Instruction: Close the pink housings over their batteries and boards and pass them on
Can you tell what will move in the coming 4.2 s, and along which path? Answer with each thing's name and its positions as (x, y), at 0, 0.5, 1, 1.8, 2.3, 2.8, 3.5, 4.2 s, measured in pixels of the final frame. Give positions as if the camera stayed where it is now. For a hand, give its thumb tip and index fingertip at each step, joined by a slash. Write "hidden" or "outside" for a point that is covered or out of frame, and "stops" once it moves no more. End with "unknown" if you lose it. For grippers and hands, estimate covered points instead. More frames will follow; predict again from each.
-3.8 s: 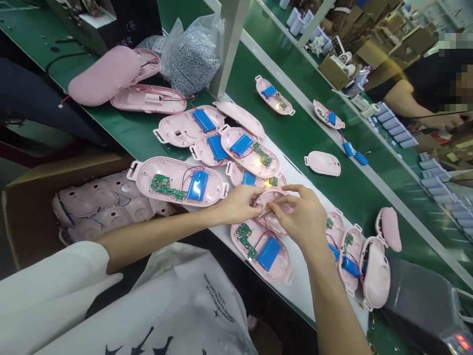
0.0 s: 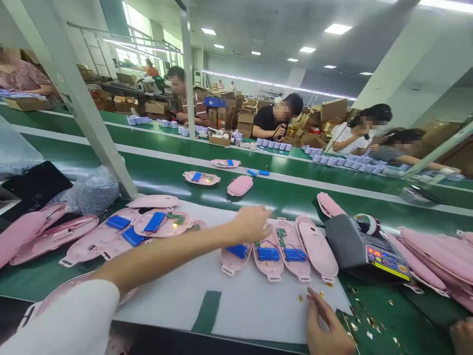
pink housing base with battery and board: (236, 254) (236, 254) (236, 254) hidden hidden (228, 274) (212, 292) (212, 292)
pink housing lid: hidden hidden hidden hidden hidden outside (246, 285) (222, 269)
pink housing base with battery and board: (202, 178) (206, 183) (205, 213) (211, 210) stops
left hand: (264, 222)/(262, 215) (212, 181)/(209, 177) (207, 217)/(213, 211) unknown

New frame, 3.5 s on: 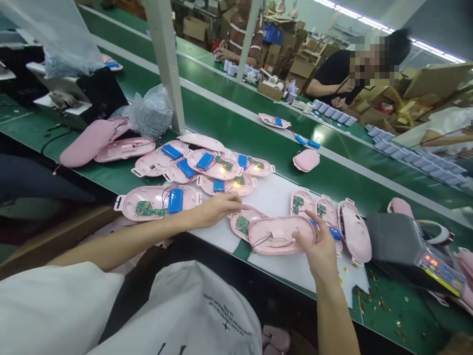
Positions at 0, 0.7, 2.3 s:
pink housing lid: (281, 235) (271, 215) hidden
left hand: (239, 209)/(250, 210) (251, 205)/(253, 209) unknown
right hand: (296, 230)/(301, 216) (281, 222)/(294, 218) (446, 288)/(433, 288)

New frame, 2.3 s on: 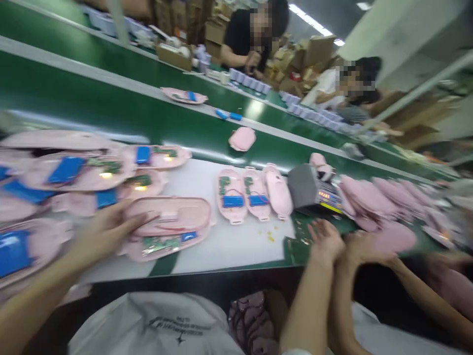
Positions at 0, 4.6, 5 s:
pink housing base with battery and board: (231, 194) (217, 214) (219, 226)
pink housing lid: hidden (264, 273) (238, 204)
right hand: (335, 221)/(329, 223) (268, 250)/(267, 237) (245, 209)/(257, 190)

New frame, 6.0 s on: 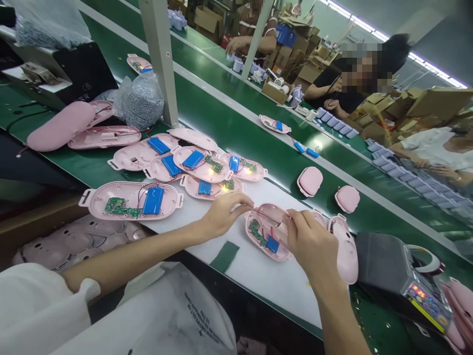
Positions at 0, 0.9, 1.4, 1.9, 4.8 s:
pink housing lid: (272, 219) (269, 221) (272, 220) (273, 220) (306, 176)
pink housing base with battery and board: (202, 164) (202, 164) (202, 164) (202, 164) (212, 148)
left hand: (253, 206)/(255, 209) (262, 213)/(258, 204) (267, 210)/(260, 208) (264, 211)/(260, 208) (224, 136)/(230, 131)
right hand: (288, 215)/(285, 216) (266, 213)/(273, 218) (427, 308)/(405, 302) (418, 307)/(407, 308) unknown

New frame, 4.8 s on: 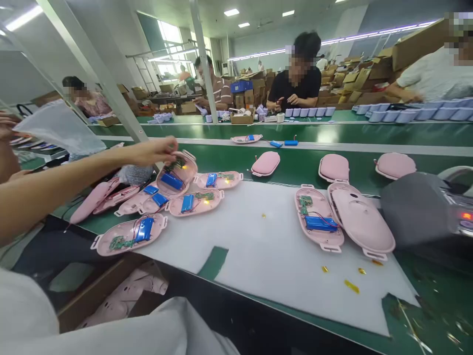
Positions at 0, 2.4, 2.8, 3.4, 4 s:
pink housing base with battery and board: (177, 175) (218, 248) stops
left hand: (175, 161)/(181, 156) (186, 224)/(195, 220) (171, 228)/(175, 233) (207, 214)/(203, 208) (209, 218)/(210, 211)

